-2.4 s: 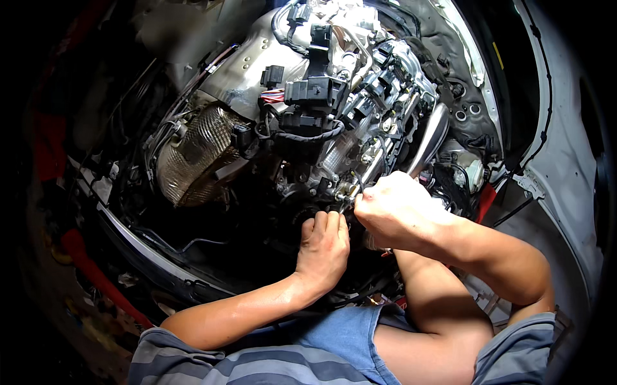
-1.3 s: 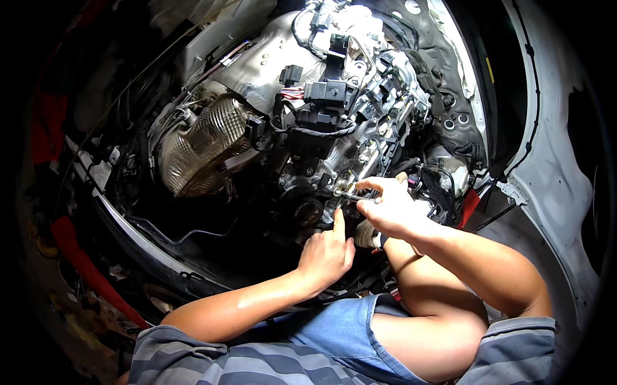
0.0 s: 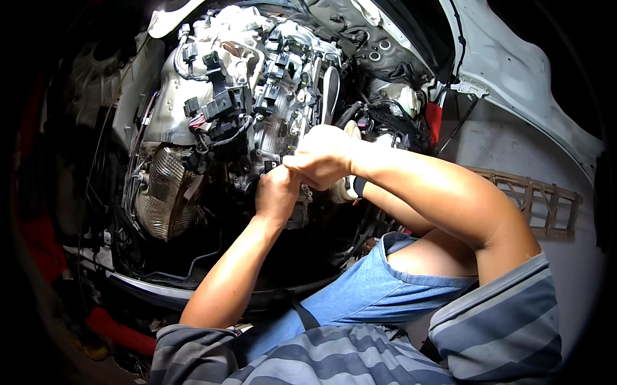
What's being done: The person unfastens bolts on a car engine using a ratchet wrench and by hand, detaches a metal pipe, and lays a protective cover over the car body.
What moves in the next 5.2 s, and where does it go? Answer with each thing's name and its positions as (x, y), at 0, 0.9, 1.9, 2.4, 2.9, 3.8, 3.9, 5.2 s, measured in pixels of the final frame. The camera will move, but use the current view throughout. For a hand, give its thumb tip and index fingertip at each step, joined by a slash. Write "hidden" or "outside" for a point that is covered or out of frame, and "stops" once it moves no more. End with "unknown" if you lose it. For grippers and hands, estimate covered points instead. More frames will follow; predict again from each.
chrome ratchet wrench with socket extension: (328, 116) (340, 128) (334, 134) (336, 132) (326, 116) (319, 128) (331, 127) (315, 143)
right hand: (302, 170)/(303, 161) (300, 162)/(308, 161) (301, 161)/(315, 167) (298, 166)/(314, 165) (302, 165)/(318, 162) (311, 161)/(320, 155) (311, 160)/(320, 163) (308, 160)/(319, 155)

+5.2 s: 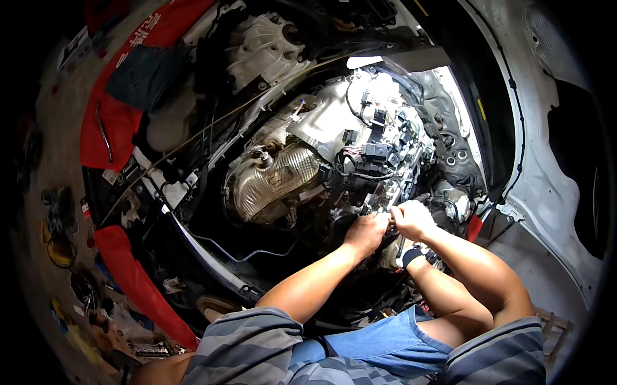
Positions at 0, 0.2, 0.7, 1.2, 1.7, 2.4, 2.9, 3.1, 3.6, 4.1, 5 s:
chrome ratchet wrench with socket extension: (397, 210) (396, 212) (406, 201) (409, 188) (408, 191) (390, 264) (393, 251) (396, 243) (404, 220) (411, 194) (395, 229)
left hand: (380, 226)/(380, 224) (378, 225)/(380, 223) (377, 226)/(380, 223) (377, 224)/(378, 222) (379, 225)/(379, 224) (380, 226)/(380, 225) (385, 220)/(388, 223) (385, 209)/(388, 211) (383, 227)/(385, 223) (380, 225)/(379, 225) (377, 226)/(378, 221)
right hand: (387, 220)/(394, 220) (384, 214)/(393, 225) (385, 224)/(393, 224) (384, 225)/(396, 222) (382, 222)/(394, 221) (390, 212)/(386, 224) (391, 201)/(385, 210) (378, 170)/(377, 178) (382, 195)/(386, 192) (382, 228)/(387, 220) (377, 217)/(380, 217)

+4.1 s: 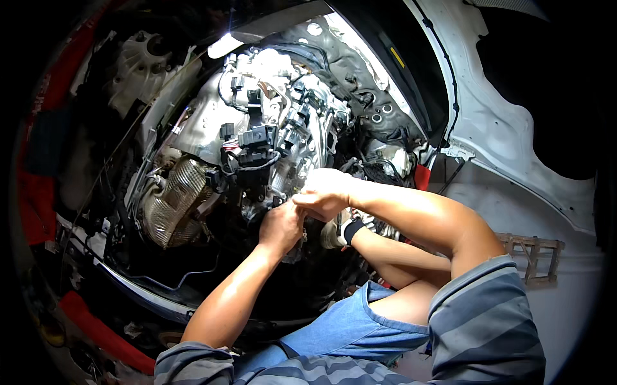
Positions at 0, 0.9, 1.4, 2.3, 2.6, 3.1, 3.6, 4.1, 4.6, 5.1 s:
chrome ratchet wrench with socket extension: (321, 167) (316, 210) (337, 247) (319, 253) (313, 164) (329, 246) (314, 248) (323, 247) (314, 250) (324, 249)
left hand: (298, 211)/(298, 210) (295, 213)/(294, 208) (298, 214)/(299, 206) (290, 237)/(289, 224) (291, 237)/(289, 224) (298, 225)/(293, 207) (305, 227)/(294, 208) (307, 229)/(291, 204) stops
right hand: (300, 214)/(302, 204) (292, 204)/(297, 201) (292, 199)/(298, 207) (297, 200)/(301, 216) (296, 211)/(307, 204) (293, 199)/(305, 222) (296, 194)/(303, 217) stops

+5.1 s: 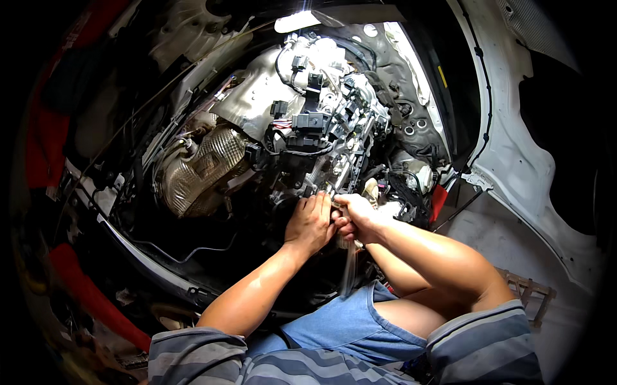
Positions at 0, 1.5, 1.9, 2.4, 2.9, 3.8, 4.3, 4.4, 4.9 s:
chrome ratchet wrench with socket extension: (351, 248) (363, 170) (360, 147) (368, 176) (365, 179) (382, 192) (377, 172) (376, 174) (370, 183)
left hand: (336, 223)/(328, 195) (338, 220)/(321, 191) (365, 212)/(336, 191) (352, 195)/(349, 206) (353, 215)/(335, 198) (354, 206)/(358, 195) (352, 200)/(344, 189) (353, 201)/(345, 190) (353, 186)/(344, 174)
right hand: (339, 192)/(338, 211) (335, 215)/(342, 207) (354, 206)/(349, 182) (364, 187)/(373, 164) (369, 195)/(375, 167) (388, 204)/(383, 187) (377, 181)/(368, 169) (374, 181)/(367, 170) (366, 191)/(357, 177)

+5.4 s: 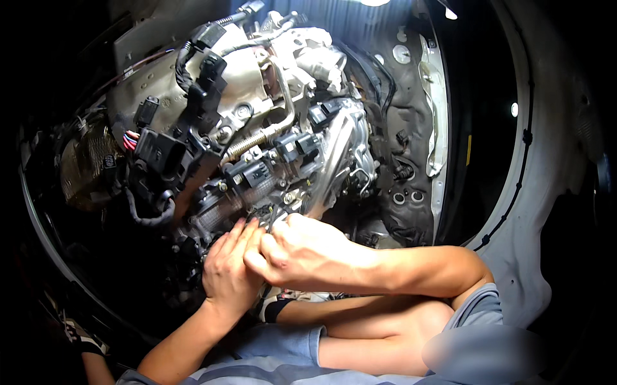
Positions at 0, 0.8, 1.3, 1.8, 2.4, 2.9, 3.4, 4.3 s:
chrome ratchet wrench with socket extension: (316, 207) (282, 277) (282, 276) (218, 287) (245, 232) (329, 235) (289, 257) (329, 186)
left hand: (261, 253)/(257, 231) (260, 246)/(255, 235) (242, 252)/(225, 249) (231, 255)/(215, 251) (236, 251)/(224, 247) (253, 241)/(246, 222) (268, 237)/(260, 220) (282, 229)/(273, 209)
right hand: (272, 263)/(266, 248) (292, 275)/(288, 260) (308, 283)/(296, 274) (260, 313)/(241, 303) (268, 292)/(247, 275) (272, 279)/(255, 252) (282, 273)/(277, 267) (314, 251)/(306, 246)

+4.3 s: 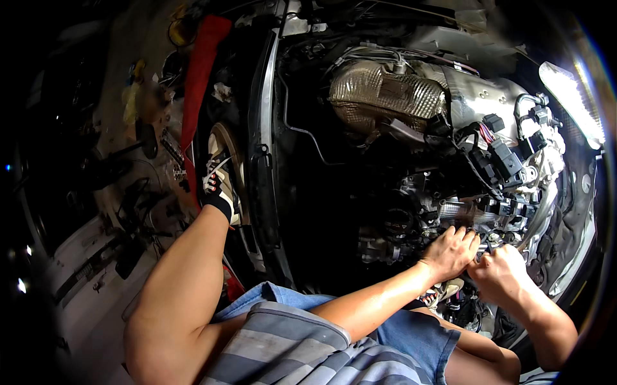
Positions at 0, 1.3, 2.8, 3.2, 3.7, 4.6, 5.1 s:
chrome ratchet wrench with socket extension: (521, 246) (480, 264) (510, 238) (514, 254) (510, 248) (471, 264) (484, 303)
right hand: (482, 281)/(480, 275) (472, 272)/(468, 267) (471, 268)/(475, 261) (467, 272)/(468, 267) (469, 276)/(470, 272) (462, 269)/(465, 271) (466, 269)/(462, 270)

